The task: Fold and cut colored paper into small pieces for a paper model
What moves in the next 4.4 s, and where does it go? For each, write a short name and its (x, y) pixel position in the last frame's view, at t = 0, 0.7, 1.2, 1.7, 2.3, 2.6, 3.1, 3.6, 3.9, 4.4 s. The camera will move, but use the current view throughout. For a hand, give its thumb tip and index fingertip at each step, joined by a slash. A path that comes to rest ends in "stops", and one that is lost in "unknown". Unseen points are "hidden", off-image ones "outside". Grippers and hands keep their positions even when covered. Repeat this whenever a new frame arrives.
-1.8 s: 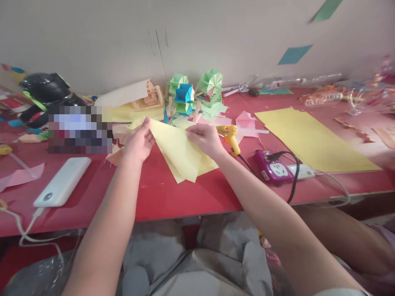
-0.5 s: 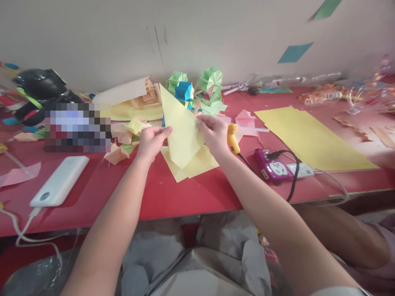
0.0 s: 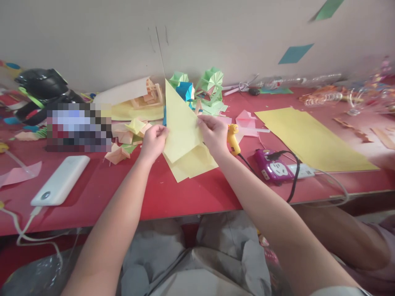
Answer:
creased pale yellow paper square: (181, 126) (182, 122) (182, 123) (176, 143) (171, 155) (173, 158) (170, 162) (157, 153) (161, 158) (158, 155)
left hand: (170, 129)/(168, 132) (170, 129)/(169, 135) (170, 130)/(170, 134) (164, 137)/(166, 141) (159, 144)/(164, 146) (171, 144)/(174, 144) (176, 141)/(179, 145) (154, 139)/(157, 140) (163, 139)/(166, 143) (155, 138)/(157, 140)
right hand: (199, 121)/(195, 118) (200, 120)/(197, 117) (199, 120)/(197, 118) (185, 134)/(188, 131) (185, 139)/(184, 137) (185, 142)/(184, 144) (185, 143)/(182, 147) (189, 137)/(185, 137) (187, 144)/(185, 150) (186, 139)/(184, 138)

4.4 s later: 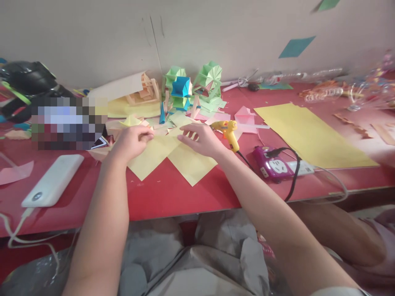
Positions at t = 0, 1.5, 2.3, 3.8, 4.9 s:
creased pale yellow paper square: (154, 153) (166, 104) (172, 120) (169, 131) (174, 133)
right hand: (182, 136)/(180, 136) (202, 118)/(195, 121) (181, 125)/(183, 127) (189, 124)/(182, 122) (178, 125)/(183, 131)

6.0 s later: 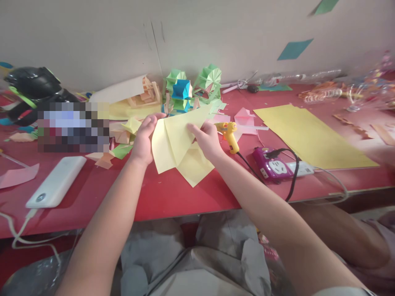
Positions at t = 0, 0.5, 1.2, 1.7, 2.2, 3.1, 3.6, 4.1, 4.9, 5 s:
creased pale yellow paper square: (175, 138) (176, 134) (176, 132) (184, 129) (176, 137) (180, 147) (180, 146) (180, 147) (180, 144) (181, 143)
left hand: (155, 114)/(164, 117) (154, 115)/(162, 116) (174, 131)/(167, 123) (169, 126)/(168, 127) (172, 130)/(168, 122) (175, 128)/(174, 125) (174, 127)/(175, 126) (177, 128)/(175, 129) (172, 123)/(171, 125) (171, 123)/(170, 126)
right hand: (187, 125)/(187, 132) (190, 122)/(192, 131) (178, 135)/(180, 135) (178, 134)/(178, 135) (181, 125)/(182, 132) (178, 131)/(179, 132) (178, 130)/(179, 132) (177, 132)/(177, 133) (181, 128)/(181, 131) (182, 128)/(182, 131)

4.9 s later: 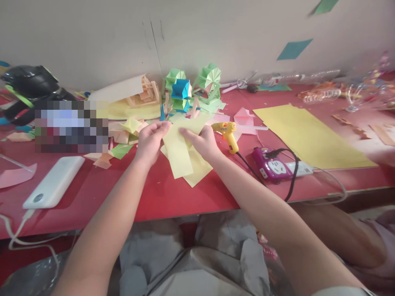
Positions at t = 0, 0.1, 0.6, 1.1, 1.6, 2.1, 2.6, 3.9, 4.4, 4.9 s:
creased pale yellow paper square: (179, 144) (180, 143) (180, 140) (182, 134) (187, 128) (192, 123) (171, 142) (169, 148) (174, 153) (177, 148)
left hand: (172, 123)/(170, 124) (171, 123)/(170, 126) (170, 122)/(168, 127) (178, 129)/(175, 132) (182, 131)/(179, 136) (180, 133)/(176, 135) (156, 137)/(152, 143) (151, 137)/(153, 138) (166, 142)/(165, 144) (150, 139)/(146, 142)
right hand: (180, 128)/(180, 131) (181, 127)/(182, 131) (182, 125)/(183, 130) (187, 121)/(188, 130) (195, 115)/(192, 122) (200, 111)/(196, 116) (183, 127)/(182, 126) (179, 136)/(180, 141) (181, 139)/(181, 147) (186, 135)/(184, 141)

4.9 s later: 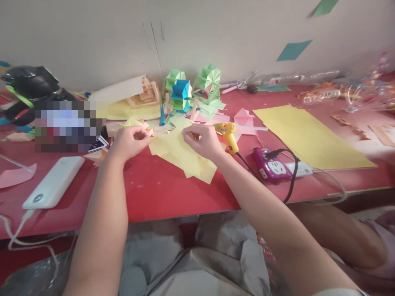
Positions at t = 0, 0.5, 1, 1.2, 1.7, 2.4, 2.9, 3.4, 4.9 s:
creased pale yellow paper square: (177, 148) (170, 131) (173, 165) (171, 165) (178, 159) (178, 160) (179, 159) (176, 156) (174, 146)
left hand: (149, 139)/(145, 142) (164, 134)/(163, 116) (169, 157)/(177, 147) (172, 149)/(172, 140) (176, 149)/(179, 145) (175, 149)/(181, 146) (175, 149)/(181, 145) (172, 147)/(176, 146) (170, 144)/(171, 142)
right hand: (186, 135)/(184, 141) (186, 125)/(184, 122) (182, 145)/(184, 145) (180, 147)/(183, 148) (185, 141)/(182, 142) (191, 143)/(188, 144) (186, 143)/(187, 141) (189, 145)/(185, 141) (183, 144)/(184, 142)

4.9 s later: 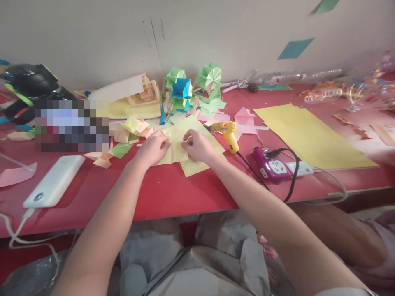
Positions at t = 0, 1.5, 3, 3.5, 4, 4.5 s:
creased pale yellow paper square: (175, 145) (172, 135) (168, 141) (172, 131) (171, 128) (176, 152)
left hand: (170, 143)/(171, 141) (169, 143)/(170, 140) (160, 125)/(159, 124) (159, 128)/(156, 125) (156, 123)/(153, 121) unknown
right hand: (184, 143)/(185, 141) (178, 145)/(185, 141) (173, 131)/(176, 124) (184, 122)/(186, 121) (183, 127)/(185, 127) (189, 133)/(184, 134)

